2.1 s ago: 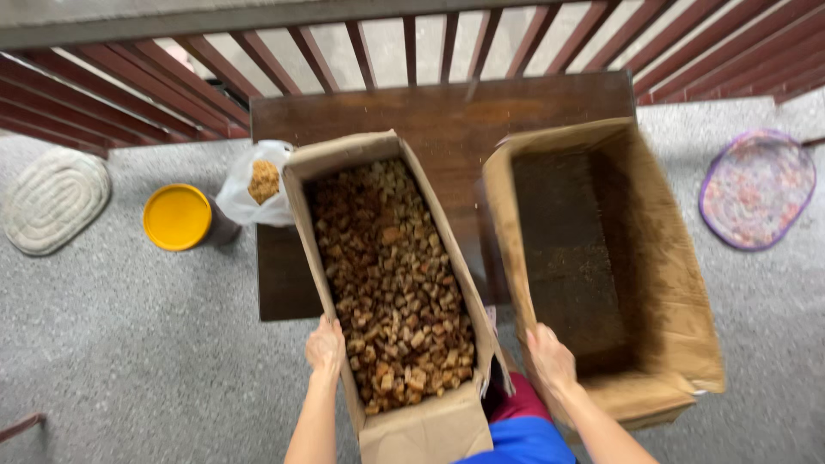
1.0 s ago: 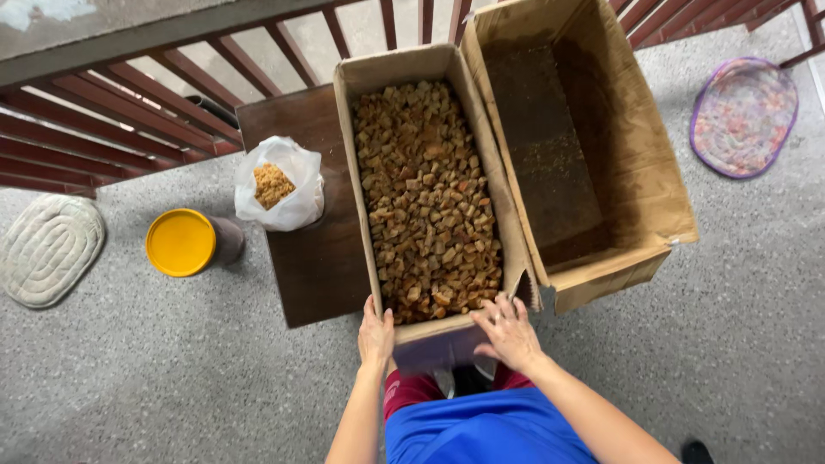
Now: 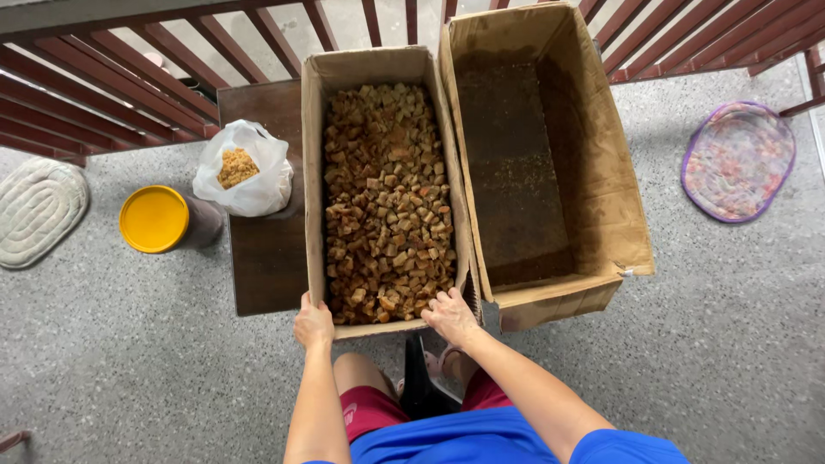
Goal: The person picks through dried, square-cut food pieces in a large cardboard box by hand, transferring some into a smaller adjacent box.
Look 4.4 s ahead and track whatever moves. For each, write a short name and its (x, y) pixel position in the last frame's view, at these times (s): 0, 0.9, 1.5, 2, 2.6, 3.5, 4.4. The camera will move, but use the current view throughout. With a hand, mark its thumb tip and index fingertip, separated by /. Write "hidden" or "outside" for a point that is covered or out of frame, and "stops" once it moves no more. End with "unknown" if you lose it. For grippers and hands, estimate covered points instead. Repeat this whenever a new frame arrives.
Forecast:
cardboard box of dried food cubes: (387, 196) (373, 222) (385, 228) (372, 211) (376, 218) (377, 214) (381, 232)
stained, mostly empty cardboard box: (539, 161) (539, 161) (539, 161) (539, 161) (539, 161) (539, 161) (546, 206)
left hand: (321, 303)/(309, 293) (325, 242)/(306, 211) (304, 202)/(302, 161) (289, 198)/(286, 159) (294, 198)/(294, 160) (291, 201)/(290, 166) (388, 234)/(397, 222)
right hand: (434, 319)/(433, 317) (397, 302)/(398, 274) (465, 203)/(463, 164) (457, 195)/(464, 157) (453, 200)/(470, 164) (454, 199)/(469, 162) (465, 214)/(481, 178)

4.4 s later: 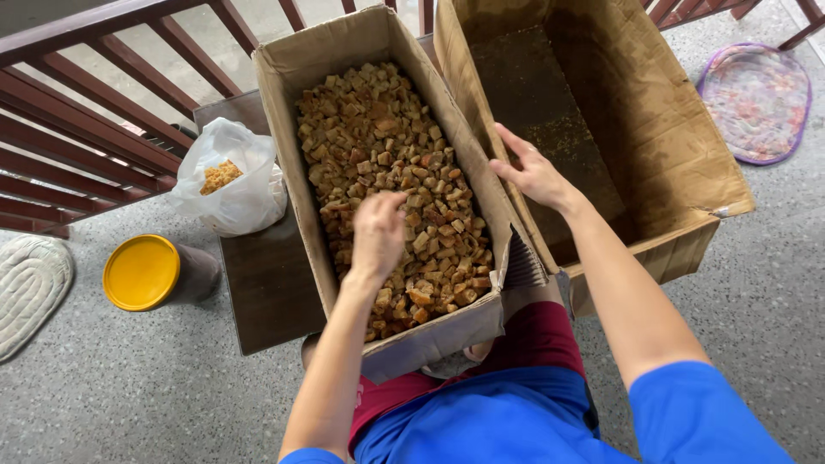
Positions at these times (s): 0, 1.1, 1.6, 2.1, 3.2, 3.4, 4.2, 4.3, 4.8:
stained, mostly empty cardboard box: (583, 131) (594, 145) stops
handful of dried food cubes: hidden hidden (400, 217) (407, 217) (441, 220) (431, 226) (451, 223) (448, 224) (440, 225)
left hand: (402, 211)/(409, 193) (395, 236)/(392, 218) (394, 225)/(400, 220) (399, 225)/(415, 235) (389, 228)/(396, 223) (394, 229)/(396, 221) (362, 226)/(364, 215) (367, 233)/(364, 219) (387, 200)/(378, 181)
right hand: (489, 164)/(496, 119) (445, 212)/(442, 194) (414, 215)/(406, 205) (416, 213)/(406, 215) (442, 202)/(437, 201) (422, 218)/(418, 210) (452, 206)/(452, 201) (449, 206)/(446, 199) (440, 201)/(430, 207)

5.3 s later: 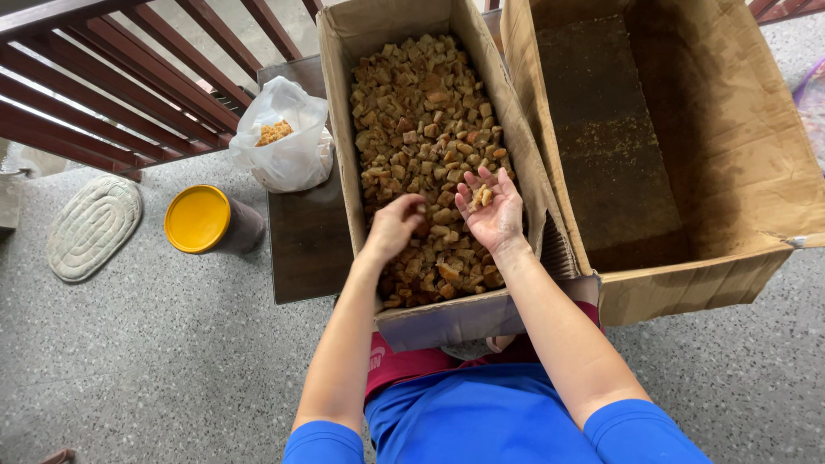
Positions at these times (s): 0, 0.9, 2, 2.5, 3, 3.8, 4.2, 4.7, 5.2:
handful of dried food cubes: (481, 196) (498, 194) (461, 205) (463, 205) (485, 200) (469, 198) (474, 193) (470, 191) (508, 172)
left hand: (422, 216)/(425, 196) (447, 226)/(456, 211) (427, 186)/(433, 185) (405, 179)/(425, 202) (443, 225)/(430, 193) (409, 171)/(416, 181) (454, 192)/(475, 168) (448, 174)/(456, 156) (409, 194)/(410, 184)
right hand: (503, 169)/(482, 170) (509, 169)/(498, 174) (476, 173)/(450, 177) (478, 170)/(451, 174) (490, 178)/(486, 168) (511, 165)/(467, 161) (498, 169)/(468, 162) (495, 169)/(464, 166) (542, 149)/(507, 156)

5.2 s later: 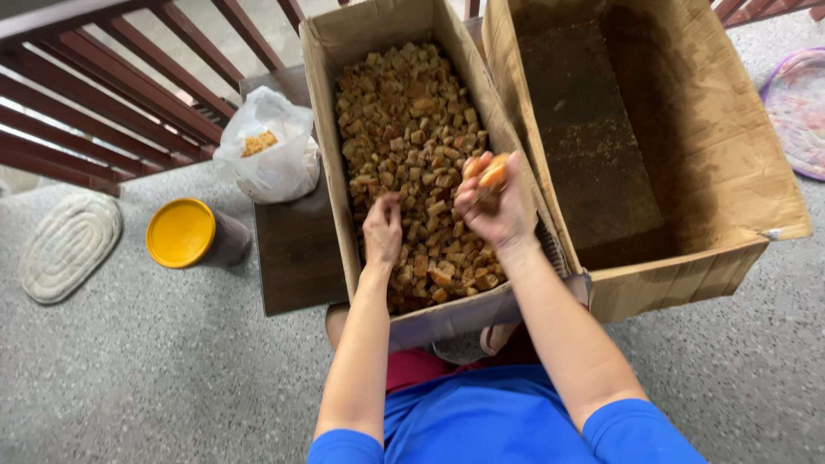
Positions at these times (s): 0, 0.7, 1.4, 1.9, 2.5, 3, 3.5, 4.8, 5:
handful of dried food cubes: (490, 178) (578, 155) stops
handful of dried food cubes: hidden hidden (411, 231) (438, 209) (433, 210) (442, 206) (416, 212) (434, 214) (438, 215)
left hand: (396, 205)/(396, 195) (387, 208)/(383, 195) (403, 235)/(406, 209) (391, 204)/(385, 186) (409, 175)/(423, 170) (440, 215)/(441, 203) (405, 204)/(410, 198) (401, 191)/(426, 186) (409, 211)/(407, 177)
right hand: (520, 154)/(488, 163) (643, 110)/(653, 106) (458, 187)/(454, 188) (456, 194)/(444, 181) (468, 177)/(434, 177) (472, 178)/(438, 179) (429, 202)/(421, 194) (466, 183)/(443, 187) (458, 185)/(450, 194)

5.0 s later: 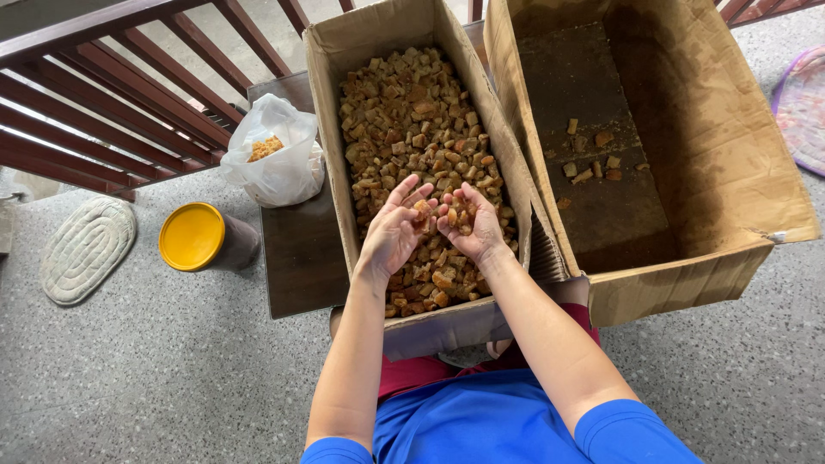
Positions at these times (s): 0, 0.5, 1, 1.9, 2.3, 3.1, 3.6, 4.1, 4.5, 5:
handful of dried food cubes: (445, 214) (431, 213) (432, 210) (471, 202) (467, 197) (452, 208) (442, 206) (441, 213) (436, 217) (453, 211)
left hand: (416, 210)/(414, 176) (424, 210)/(406, 172) (403, 199)/(415, 193) (441, 283)/(434, 246) (393, 243)/(406, 222) (415, 205)/(419, 190) (442, 211)/(430, 198) (422, 202)/(428, 202) (429, 203)/(424, 193) (436, 200)/(438, 189)
right hand: (466, 183)/(458, 192) (433, 202)/(426, 196) (444, 199)/(435, 189) (485, 180)/(477, 172) (489, 176)/(466, 170) (478, 177)/(452, 175) (456, 187)/(435, 184) (451, 186)/(433, 192) (438, 204)/(428, 201) (472, 180)/(443, 183)

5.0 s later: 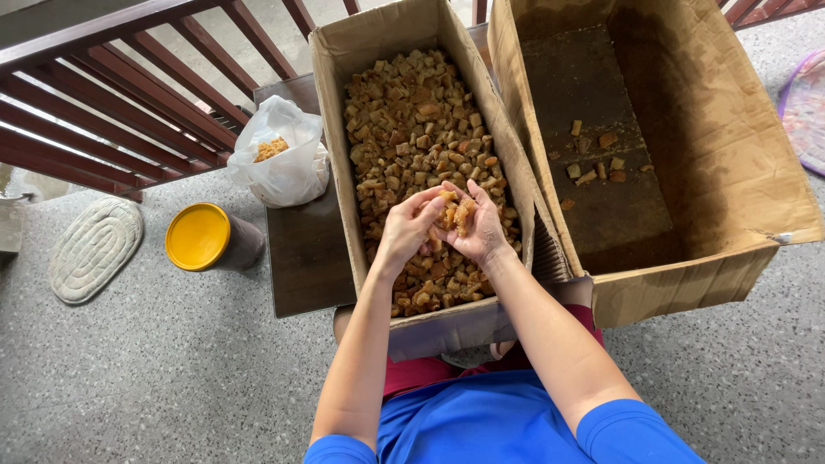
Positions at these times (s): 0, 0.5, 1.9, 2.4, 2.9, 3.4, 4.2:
handful of dried food cubes: (454, 213) (451, 214) (434, 212) (460, 209) (455, 208) (438, 213) (431, 209)
left hand: (437, 202)/(439, 191) (423, 181)/(436, 173) (417, 209)/(423, 203) (449, 203)/(450, 188) (402, 199)/(413, 181) (431, 205)/(423, 186) (398, 196)/(415, 193)
right hand: (473, 182)/(445, 185) (472, 185)/(443, 185) (439, 201)/(430, 202) (477, 181)/(451, 180) (482, 182)/(460, 179) (452, 189)/(434, 194) (449, 195)/(431, 199)

